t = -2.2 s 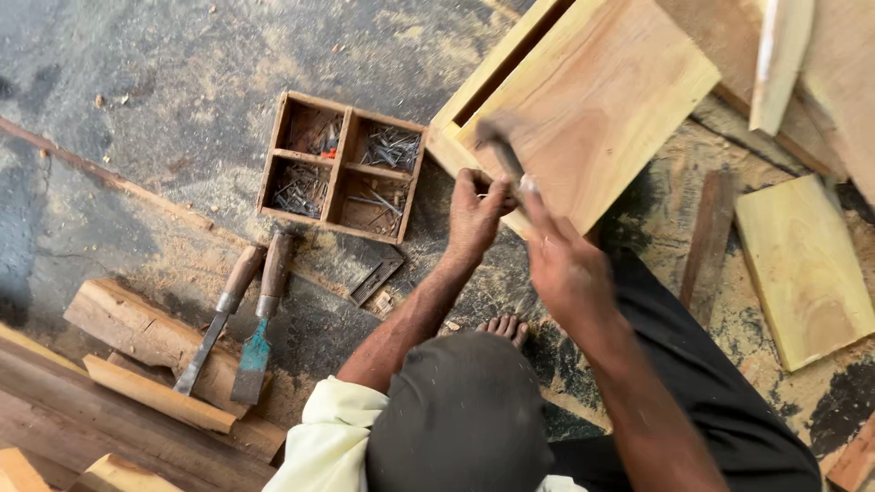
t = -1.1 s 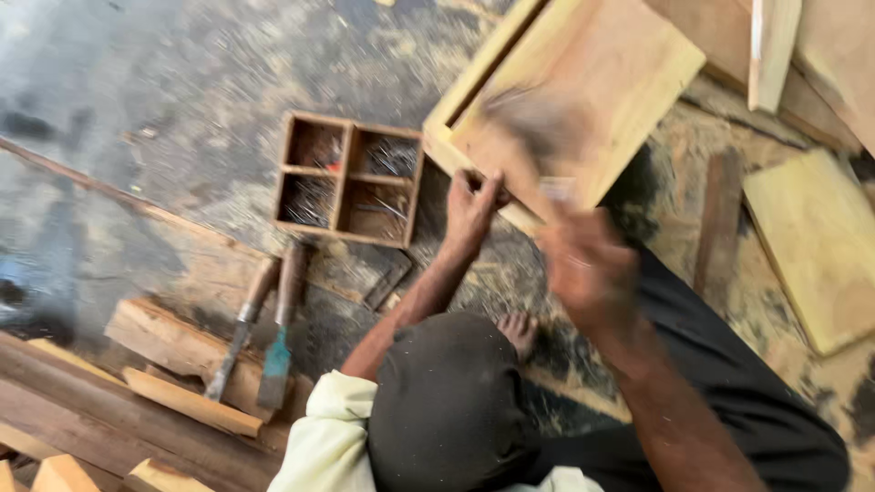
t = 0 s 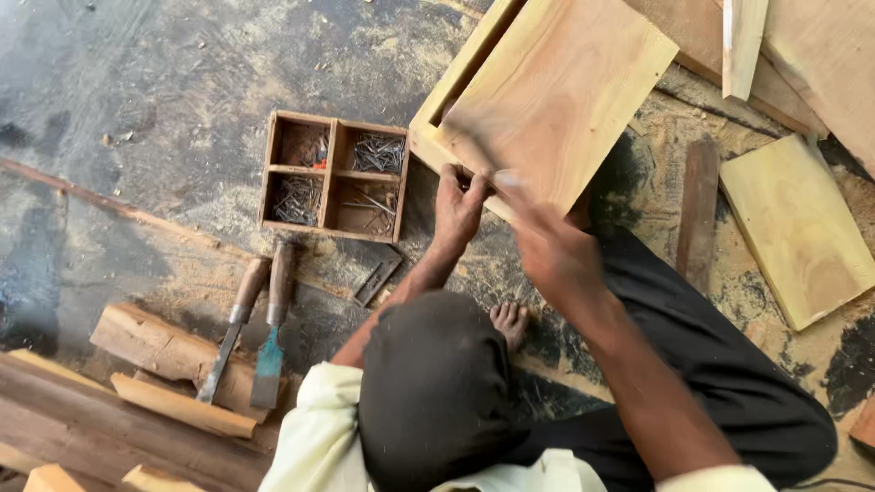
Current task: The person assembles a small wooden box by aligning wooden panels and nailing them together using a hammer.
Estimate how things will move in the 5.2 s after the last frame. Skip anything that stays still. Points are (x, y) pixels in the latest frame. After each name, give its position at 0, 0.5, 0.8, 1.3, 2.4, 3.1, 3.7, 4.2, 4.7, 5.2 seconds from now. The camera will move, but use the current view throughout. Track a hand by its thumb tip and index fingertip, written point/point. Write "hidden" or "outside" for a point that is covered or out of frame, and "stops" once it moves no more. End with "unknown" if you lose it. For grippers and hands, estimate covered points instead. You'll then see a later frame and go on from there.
claw hammer: (495, 172) (508, 145) (479, 149) (501, 154) (605, 203) (609, 200) (612, 193) (619, 192) (616, 193) (625, 194)
left hand: (483, 167)/(472, 173) (490, 164)/(480, 170) (489, 172)/(481, 172) (484, 179)/(474, 185) (333, 167)/(333, 163) (348, 143)/(339, 151) (278, 145)/(278, 146) (295, 152)/(296, 156) (255, 134)/(254, 138) (287, 209)/(276, 212)
right hand: (522, 213)/(518, 165) (524, 204)/(521, 160) (512, 210)/(502, 172) (522, 227)/(524, 188) (602, 236)/(616, 195) (603, 238)/(620, 197) (611, 245)/(626, 204) (618, 246)/(634, 204) (616, 248)/(631, 203) (625, 249)/(644, 205)

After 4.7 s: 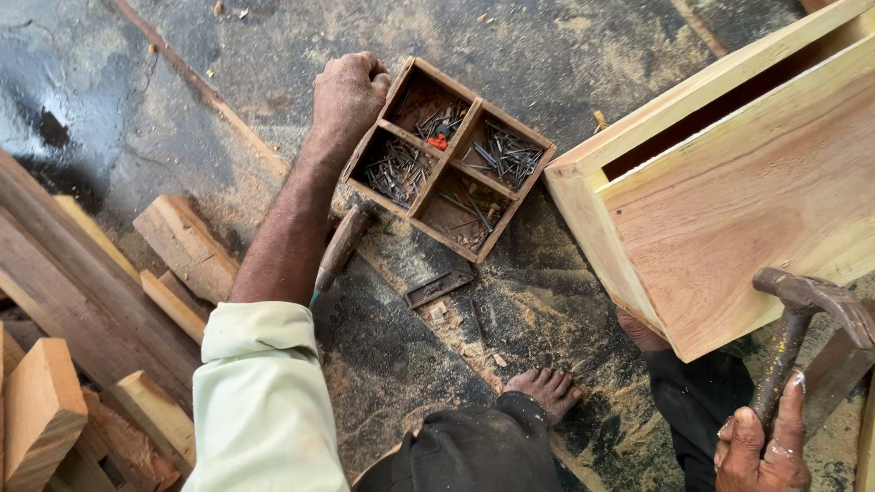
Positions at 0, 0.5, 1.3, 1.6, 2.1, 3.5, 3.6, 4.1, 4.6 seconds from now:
claw hammer: (782, 355) (791, 360) (796, 357) (796, 362) (786, 363) (810, 423) (815, 413) (778, 359) (752, 352)
left hand: (386, 77)/(383, 79) (383, 172)/(369, 169) (391, 151)/(393, 148) (397, 166)/(395, 165) (402, 175)/(396, 175) (686, 260)/(699, 255) (684, 256)/(696, 251) (682, 258)/(694, 250) (676, 262)/(689, 253)
right hand: (744, 417)/(796, 379) (753, 420)/(810, 387) (751, 420)/(812, 391) (753, 422)/(818, 393) (747, 421)/(797, 390) (764, 468)/(847, 443) (765, 463)/(847, 442) (744, 426)/(790, 394) (735, 419)/(777, 382)

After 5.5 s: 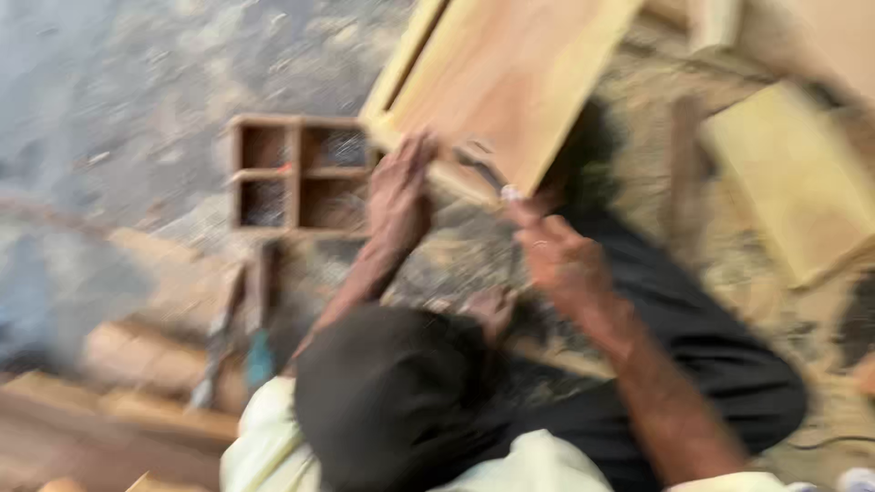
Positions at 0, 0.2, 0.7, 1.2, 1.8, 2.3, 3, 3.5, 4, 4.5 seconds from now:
claw hammer: (498, 180) (577, 207) (501, 185) (515, 170) (504, 183) (535, 146) (513, 180) (560, 168) (581, 182) (590, 186)
left hand: (421, 194)/(434, 141) (424, 193)/(436, 142) (414, 189)/(427, 138) (424, 189)/(439, 140) (421, 196)/(434, 141) (419, 197)/(431, 145) (415, 190)/(432, 142) (418, 198)/(436, 146) (402, 240)/(402, 209) (274, 227)/(274, 214)
right hand: (534, 241)/(529, 213) (564, 257)/(564, 223) (535, 240)/(521, 200) (547, 245)/(540, 206) (537, 241)/(526, 198) (566, 227)/(564, 183) (549, 247)/(540, 205) (580, 248)/(583, 215) (588, 229)/(589, 184) (602, 243)/(605, 199)

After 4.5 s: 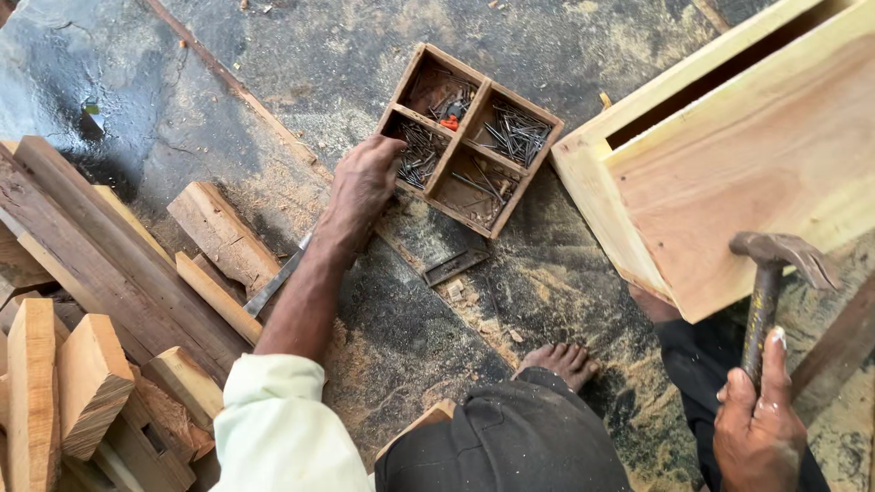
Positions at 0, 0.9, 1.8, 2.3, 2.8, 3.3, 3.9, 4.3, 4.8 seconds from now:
claw hammer: (762, 312) (760, 319) (762, 322) (760, 320) (780, 346) (847, 405) (656, 344) (640, 328) (618, 316)
small steel nail: hidden hidden hidden (417, 145) (600, 201) (736, 242) (573, 267) (577, 267) (571, 259)
left hand: (396, 159)/(402, 146) (397, 156)/(395, 155) (409, 145)/(413, 138) (411, 150)/(409, 147) (593, 214)/(584, 205) (738, 246)/(730, 244) (570, 269)/(573, 264) (544, 280)/(567, 258) (541, 274)/(560, 254)
right hand: (736, 374)/(771, 336) (732, 378)/(770, 339) (730, 388)/(775, 349) (730, 381)/(770, 343) (752, 389)/(800, 358) (813, 443)/(867, 407) (654, 395)/(664, 365) (631, 379)/(646, 347) (618, 364)/(625, 335)

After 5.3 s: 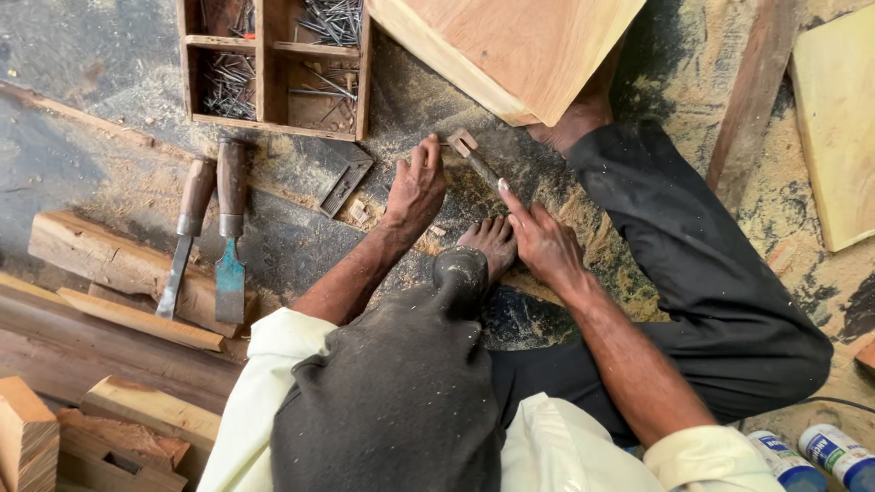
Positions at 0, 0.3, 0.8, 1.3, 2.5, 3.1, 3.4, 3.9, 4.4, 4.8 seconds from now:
claw hammer: (489, 174) (497, 174) (514, 174) (719, 124) (710, 138) (690, 114) (682, 115) (711, 138) (696, 190) (621, 151)
small steel nail: (443, 144) (448, 145) (457, 136) (471, 122) (579, 46) (577, 50) (579, 56) hidden hidden hidden
left hand: (426, 170)/(432, 144) (425, 171)/(431, 148) (430, 169)/(432, 152) (458, 136)/(471, 112) (575, 52)/(576, 45) (569, 60)/(568, 51) (568, 72)/(571, 49) (545, 102)/(538, 5) (531, 103)/outside (521, 104)/(526, 3)
right hand: (516, 217)/(506, 185) (518, 217)/(509, 184) (536, 223)/(529, 185) (693, 206)/(736, 153) (675, 214)/(736, 150) (667, 210)/(710, 151) (667, 204)/(708, 145) (682, 227)/(732, 183) (648, 241)/(683, 196) (623, 216)/(654, 169)

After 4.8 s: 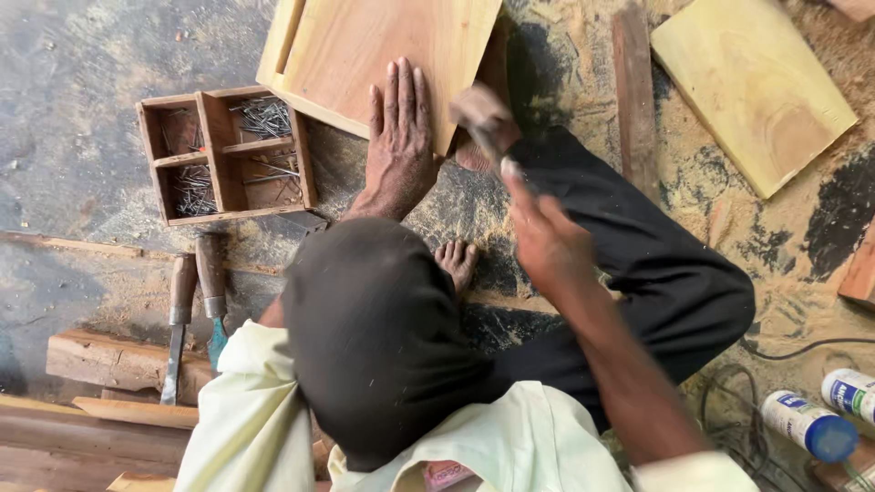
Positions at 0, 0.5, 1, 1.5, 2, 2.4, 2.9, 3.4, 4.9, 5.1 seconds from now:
claw hammer: (496, 153) (519, 127) (540, 151) (507, 126) (521, 145) (509, 159) (506, 147) (547, 142) (582, 166) (590, 173)
left hand: (440, 144)/(412, 72) (419, 153)/(430, 79) (422, 163)/(428, 90) (419, 163)/(425, 91) (414, 162)/(420, 92) (424, 163)/(435, 98) (425, 170)/(437, 103) (429, 171)/(436, 104) (219, 203)/(207, 199) (223, 184)/(207, 184)
right hand: (518, 201)/(522, 159) (528, 199)/(531, 154) (543, 218)/(539, 172) (528, 196)/(529, 142) (532, 215)/(525, 189) (538, 214)/(537, 162) (527, 211)/(522, 163) (558, 223)/(557, 185) (588, 226)/(593, 189) (591, 233)/(599, 193)

